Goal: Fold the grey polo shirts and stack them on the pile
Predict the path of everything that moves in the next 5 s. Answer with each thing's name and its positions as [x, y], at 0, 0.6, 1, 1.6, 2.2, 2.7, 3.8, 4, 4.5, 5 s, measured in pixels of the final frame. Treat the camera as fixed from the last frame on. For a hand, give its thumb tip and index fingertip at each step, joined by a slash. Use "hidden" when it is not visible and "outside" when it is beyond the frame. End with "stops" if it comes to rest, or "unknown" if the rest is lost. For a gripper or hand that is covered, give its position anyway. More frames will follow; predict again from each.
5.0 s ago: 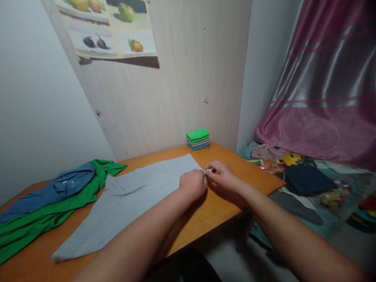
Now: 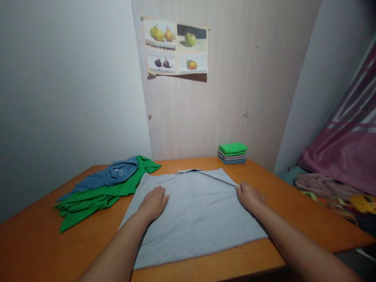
right hand: [237, 187]/[240, 190] [223, 174]/[227, 177] [226, 174]/[227, 174] [212, 182]/[214, 176] [209, 184]/[213, 177] [212, 185]/[216, 178] [212, 183]/[219, 177] [212, 182]/[218, 176] [214, 179]/[219, 173] [212, 182]/[216, 179]

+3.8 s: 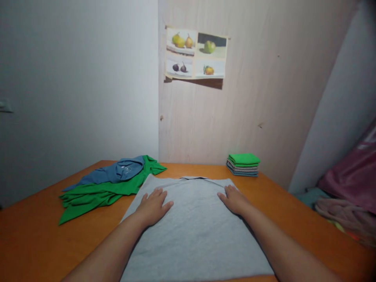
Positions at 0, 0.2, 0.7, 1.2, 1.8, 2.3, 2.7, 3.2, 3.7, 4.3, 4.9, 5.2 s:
left hand: [172, 203]/[167, 193] [171, 203]/[166, 193] [169, 202]/[164, 192] [167, 202]/[164, 192] [168, 202]/[164, 193] [166, 187]/[163, 191] [163, 182]/[162, 184] [162, 179]/[162, 180] [172, 180]/[170, 181] [194, 189]/[190, 185] [199, 199]/[189, 189] [176, 194]/[168, 191]
right hand: [218, 194]/[225, 188] [218, 193]/[225, 188] [221, 190]/[226, 184] [219, 193]/[222, 190] [216, 195]/[217, 190] [214, 197]/[210, 192] stops

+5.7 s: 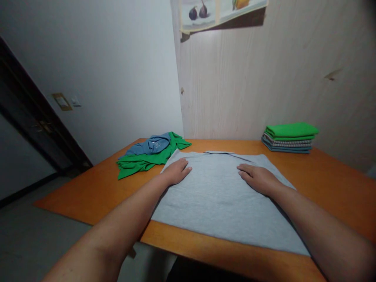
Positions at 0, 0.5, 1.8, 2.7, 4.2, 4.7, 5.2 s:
grey polo shirt: [214, 193] [212, 196] [207, 193] [205, 195] [212, 190] [208, 191] [213, 191]
left hand: [194, 171]/[190, 168] [164, 151]/[167, 157] unknown
right hand: [241, 173]/[237, 169] [242, 174]/[238, 169] [186, 161]/[182, 155] [182, 164]/[183, 167] [179, 196]/[179, 186] [156, 232]/[153, 217] [193, 181]/[200, 170]

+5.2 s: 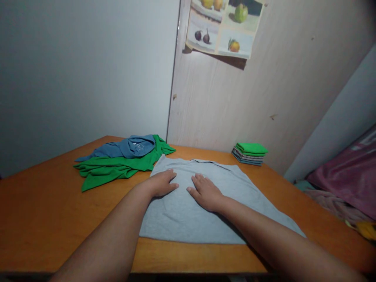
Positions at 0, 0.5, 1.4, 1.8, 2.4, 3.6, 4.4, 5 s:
grey polo shirt: [204, 199] [199, 200] [197, 196] [197, 197] [195, 193] [199, 195] [199, 198] [193, 200]
left hand: [178, 187]/[176, 176] [176, 186]/[175, 175] [174, 184]/[171, 173] [177, 184]/[174, 176] [240, 212]/[234, 195] [242, 213]/[232, 194] [244, 214]/[233, 195] unknown
right hand: [187, 189]/[190, 178] [199, 180]/[203, 173] [242, 194]/[245, 185] [244, 194]/[246, 185] [255, 188]/[249, 187] [247, 188]/[244, 179] [236, 169]/[233, 170] [234, 168]/[234, 170]

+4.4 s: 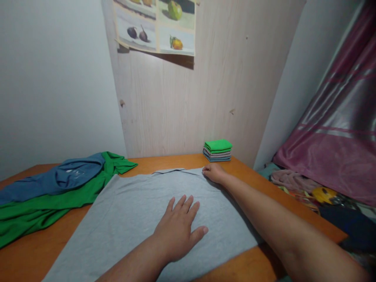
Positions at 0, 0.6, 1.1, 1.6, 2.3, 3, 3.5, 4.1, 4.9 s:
grey polo shirt: [164, 219] [164, 219] [164, 221] [162, 222] [161, 220] [162, 221] [161, 221] [161, 223] [176, 221]
right hand: [205, 173]/[203, 174] [204, 171]/[205, 173] [206, 162]/[207, 168] [207, 170]/[207, 173] [216, 177]/[217, 180] [202, 178]/[202, 175] [191, 184]/[192, 176] [192, 186]/[197, 176] [191, 186]/[196, 177]

